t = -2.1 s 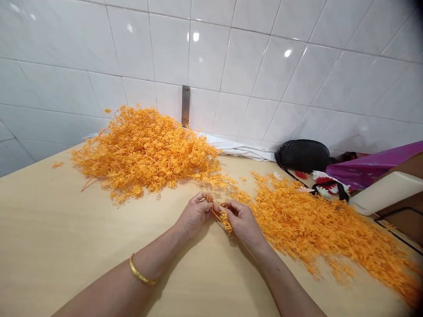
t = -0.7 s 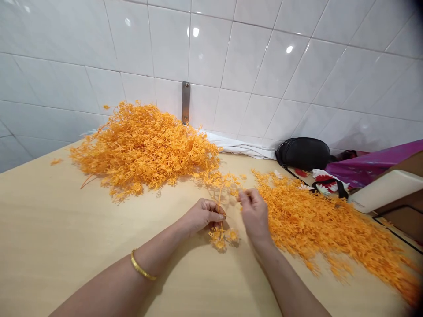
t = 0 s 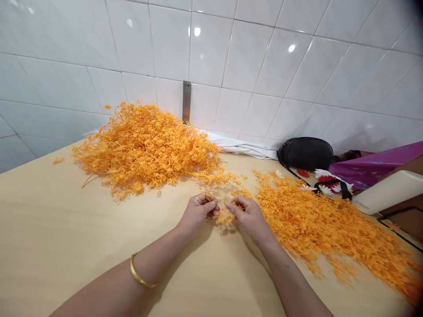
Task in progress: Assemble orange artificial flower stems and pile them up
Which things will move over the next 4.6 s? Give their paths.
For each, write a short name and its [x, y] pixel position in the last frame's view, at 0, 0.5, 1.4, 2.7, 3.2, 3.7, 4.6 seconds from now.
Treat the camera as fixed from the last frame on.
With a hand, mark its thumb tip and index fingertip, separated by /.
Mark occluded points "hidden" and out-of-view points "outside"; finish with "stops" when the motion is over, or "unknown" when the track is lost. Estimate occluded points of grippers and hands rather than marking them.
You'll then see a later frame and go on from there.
small orange artificial flower sprig: [222, 214] [214, 196] [206, 196] [220, 209] hidden hidden hidden
long branched orange artificial flower stem: [219, 180] [219, 180] [219, 180] [219, 180] [218, 187] [219, 215] [210, 196]
left hand: [221, 202]/[217, 204] [209, 192]/[204, 194] [207, 190]/[203, 193] [225, 213]/[219, 219] [208, 193]/[199, 201] [225, 250]/[210, 256] [217, 207]/[218, 202]
right hand: [226, 203]/[231, 212] [251, 190]/[255, 190] [227, 202]/[230, 211] [234, 206]/[230, 215] [222, 221]/[221, 211] [220, 206]/[223, 207] [217, 201]/[213, 202]

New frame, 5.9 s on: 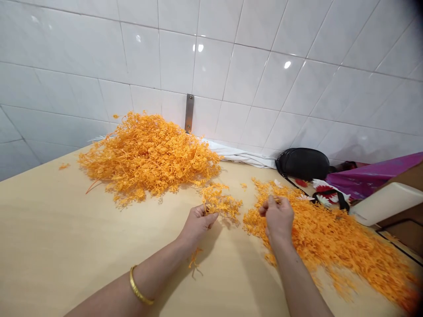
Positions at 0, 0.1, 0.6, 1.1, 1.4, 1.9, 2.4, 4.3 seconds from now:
long branched orange artificial flower stem: [217, 206] [217, 205] [215, 203] [225, 214] [226, 214] [218, 202] [219, 206] [209, 199]
left hand: [222, 213]/[213, 219] [221, 213]/[214, 219] [222, 214]/[218, 218] [227, 219]/[226, 223] [225, 213]/[224, 215] [220, 209]/[216, 210] [218, 208]/[217, 208] [211, 200]/[211, 204]
right hand: [267, 193]/[270, 196] [256, 195]/[257, 192] [227, 205]/[222, 203] [268, 191]/[265, 200] [273, 189]/[271, 201] [254, 192]/[252, 185] [228, 209]/[220, 196] [303, 199]/[306, 190]

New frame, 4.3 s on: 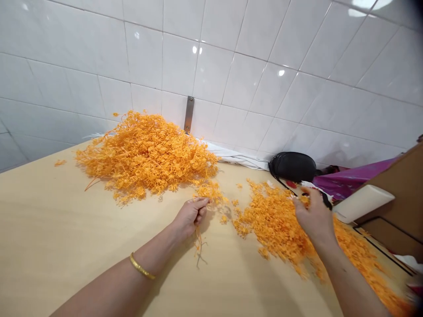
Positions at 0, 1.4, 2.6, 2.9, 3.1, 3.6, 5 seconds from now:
long branched orange artificial flower stem: [209, 198] [208, 199] [212, 200] [205, 196] [203, 196] [209, 197] [223, 208]
left hand: [210, 199]/[210, 203] [219, 203]/[219, 207] [221, 209]/[222, 211] [212, 203]/[214, 205] [206, 201]/[211, 198] [211, 203]/[210, 209] [215, 211]/[211, 216]
right hand: [293, 199]/[296, 192] [229, 194]/[226, 201] [236, 191]/[237, 203] unknown

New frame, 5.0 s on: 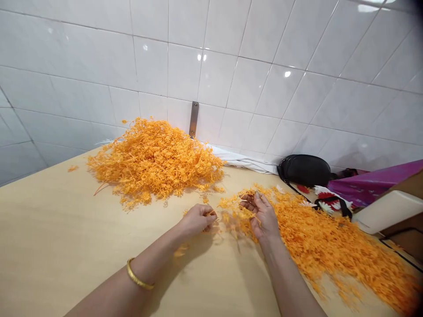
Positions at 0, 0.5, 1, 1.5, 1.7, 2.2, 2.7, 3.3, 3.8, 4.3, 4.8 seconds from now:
long branched orange artificial flower stem: [229, 214] [221, 219] [208, 205] [209, 208] [210, 207] [221, 215] [217, 210] [215, 219] [210, 219] [207, 225] [209, 226]
left hand: [220, 217]/[216, 223] [210, 200]/[211, 209] [201, 194]/[197, 197] [209, 197]/[211, 198] [212, 197]/[214, 195] [227, 212]/[231, 212] unknown
right hand: [255, 192]/[252, 197] [237, 196]/[235, 203] [235, 202]/[232, 204] [238, 202]/[236, 196] [242, 201]/[237, 200] [225, 204]/[223, 208] [223, 210]/[219, 202] [224, 208]/[219, 208] [215, 208]/[213, 210] [208, 218]/[208, 214] [214, 212]/[212, 219]

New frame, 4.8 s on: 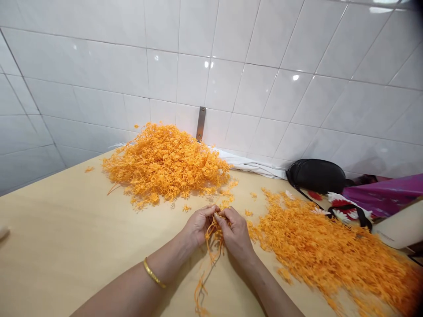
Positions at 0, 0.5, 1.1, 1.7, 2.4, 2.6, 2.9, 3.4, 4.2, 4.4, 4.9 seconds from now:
long branched orange artificial flower stem: [215, 229] [215, 224] [220, 235] [221, 236] [221, 235] [222, 235] [218, 231] [216, 210] [236, 238] [233, 242] [228, 242]
left hand: [218, 208]/[217, 209] [214, 205]/[214, 207] [222, 212]/[224, 216] [223, 214]/[226, 218] [220, 214]/[222, 218] [222, 215]/[223, 218] [221, 212]/[219, 216] [215, 205]/[212, 208] [219, 210]/[220, 212] [228, 208]/[231, 208] [224, 217]/[221, 219]
right hand: [220, 215]/[218, 223] [227, 215]/[225, 223] [226, 215]/[224, 208] unknown

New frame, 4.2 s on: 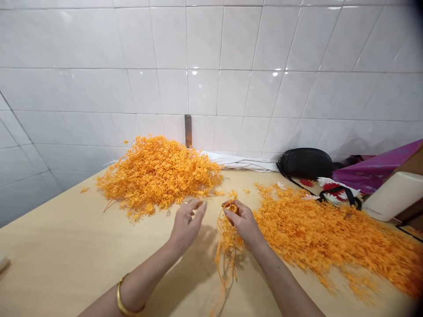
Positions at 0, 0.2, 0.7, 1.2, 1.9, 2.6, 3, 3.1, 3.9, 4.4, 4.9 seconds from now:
long branched orange artificial flower stem: [228, 234] [224, 238] [222, 238] [224, 242] [223, 243] [220, 244] [220, 247] [220, 248] [215, 255] stops
left hand: [208, 210]/[209, 211] [217, 207]/[220, 207] [215, 216]/[213, 218] [220, 217]/[217, 225] [216, 220]/[214, 227] [212, 221]/[211, 216] [209, 210]/[214, 218] [211, 213]/[213, 218] [217, 217]/[214, 222] [217, 224]/[211, 225] [217, 223]/[210, 227]
right hand: [223, 209]/[223, 208] [217, 216]/[218, 212] [216, 214]/[217, 216] [226, 202]/[228, 214] [236, 187]/[238, 192] [218, 207]/[218, 210] [216, 211]/[216, 214] [217, 209]/[217, 212] [248, 193]/[252, 198] [213, 215]/[216, 222] [230, 203]/[231, 205]

